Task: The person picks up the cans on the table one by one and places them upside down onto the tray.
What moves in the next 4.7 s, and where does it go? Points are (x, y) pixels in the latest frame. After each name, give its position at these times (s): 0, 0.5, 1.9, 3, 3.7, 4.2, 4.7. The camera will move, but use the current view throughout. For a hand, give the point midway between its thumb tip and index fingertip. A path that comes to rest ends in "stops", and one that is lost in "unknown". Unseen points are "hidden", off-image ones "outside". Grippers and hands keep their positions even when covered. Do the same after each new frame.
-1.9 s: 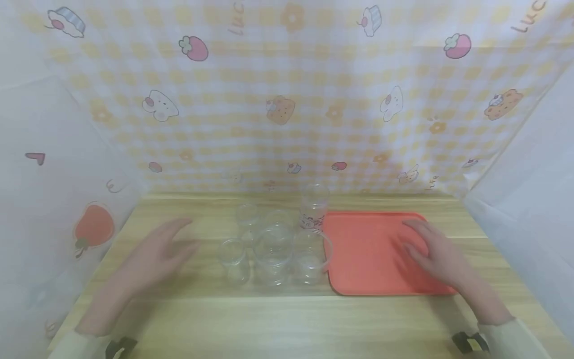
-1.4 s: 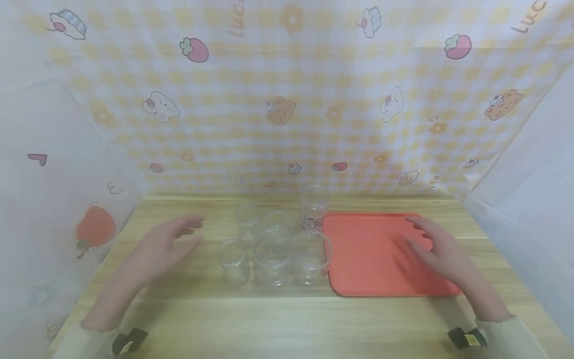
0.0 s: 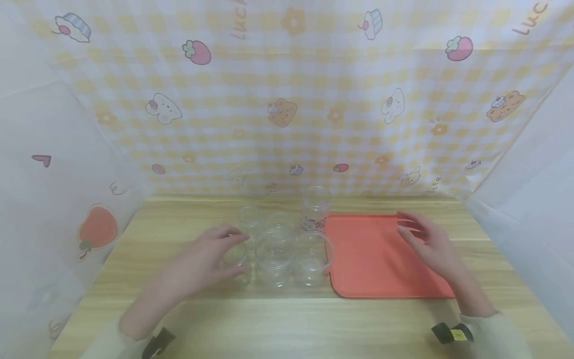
slim clear plastic can: (237, 262) (236, 260) (232, 261) (214, 260) (213, 257) (205, 247) (201, 241)
left hand: (243, 255) (242, 257) (235, 257) (208, 249) (202, 243) (185, 237) (172, 232)

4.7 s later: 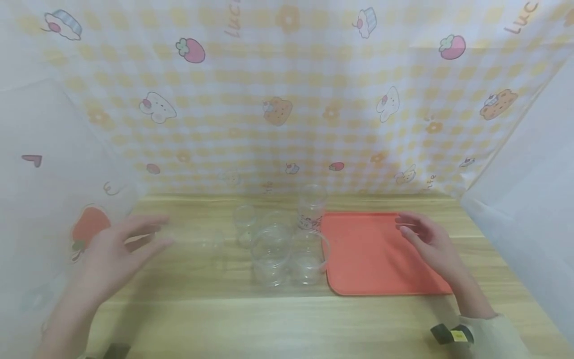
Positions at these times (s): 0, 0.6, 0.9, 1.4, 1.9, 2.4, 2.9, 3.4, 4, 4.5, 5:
slim clear plastic can: (196, 240) (200, 233) (203, 230) (207, 226) (211, 224) (214, 222) (219, 223) (225, 223) (234, 220) (241, 220) (244, 220)
left hand: (167, 232) (165, 222) (168, 220) (172, 220) (178, 217) (181, 218) (187, 218) (193, 218) (203, 216) (207, 217) (210, 217)
right hand: (398, 224) (398, 224) (399, 223) (401, 221) (404, 219) (404, 219) (403, 220) (401, 218) (396, 217) (393, 217) (389, 216)

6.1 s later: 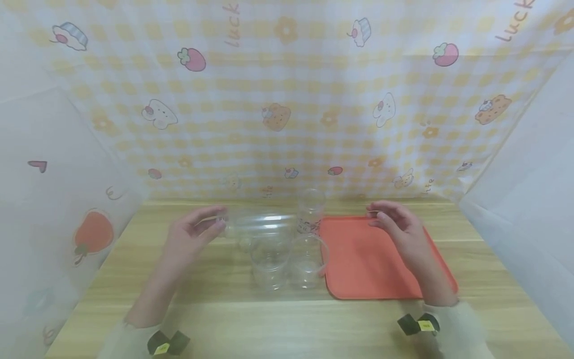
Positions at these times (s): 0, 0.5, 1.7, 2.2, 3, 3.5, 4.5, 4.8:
slim clear plastic can: (253, 220) (257, 219) (268, 217) (272, 216) (276, 216) (279, 215) (285, 214) (289, 213)
left hand: (219, 218) (222, 216) (233, 215) (237, 214) (240, 213) (243, 212) (251, 211) (254, 210)
right hand: (374, 212) (367, 210) (352, 209) (347, 209) (342, 210) (339, 212) (331, 212) (327, 213)

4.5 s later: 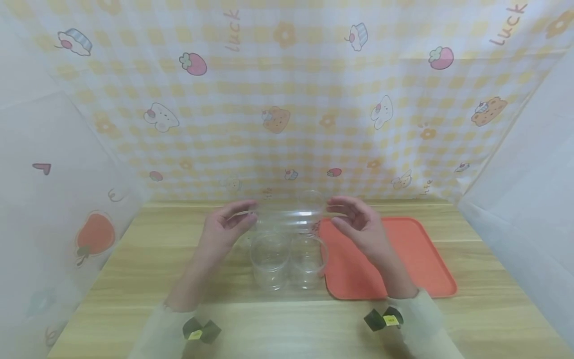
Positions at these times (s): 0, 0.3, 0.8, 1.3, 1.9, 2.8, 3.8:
slim clear plastic can: (285, 214) (288, 213) (292, 214) (296, 215) (296, 216) (304, 215) (332, 215)
left hand: (252, 211) (254, 211) (257, 210) (261, 211) (261, 212) (265, 224) (280, 252)
right hand: (330, 212) (326, 213) (320, 214) (313, 218) (308, 222) (322, 217) (347, 218)

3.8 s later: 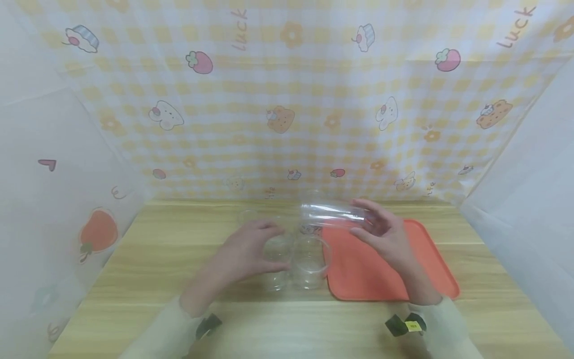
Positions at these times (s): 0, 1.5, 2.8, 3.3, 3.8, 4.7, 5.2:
slim clear plastic can: (336, 215) (350, 216) (370, 213) (377, 212) (385, 213) (389, 214) (392, 214)
right hand: (351, 218) (369, 221) (388, 218) (396, 218) (403, 219) (408, 221) (410, 221)

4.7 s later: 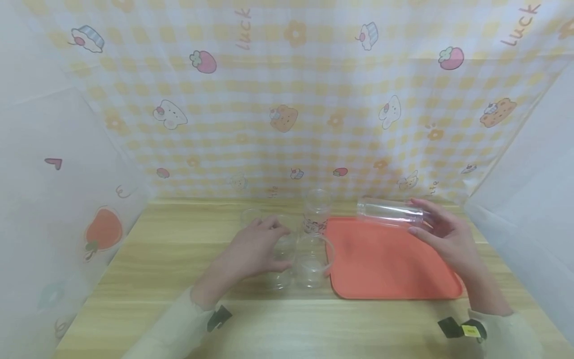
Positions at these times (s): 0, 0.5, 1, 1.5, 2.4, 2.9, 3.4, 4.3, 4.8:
slim clear plastic can: (392, 212) (395, 212) (398, 215) (401, 222) (410, 222) (420, 221) stops
right hand: (411, 220) (414, 220) (415, 219) (414, 222) (411, 214) (419, 215) (418, 214) (415, 216) (418, 210)

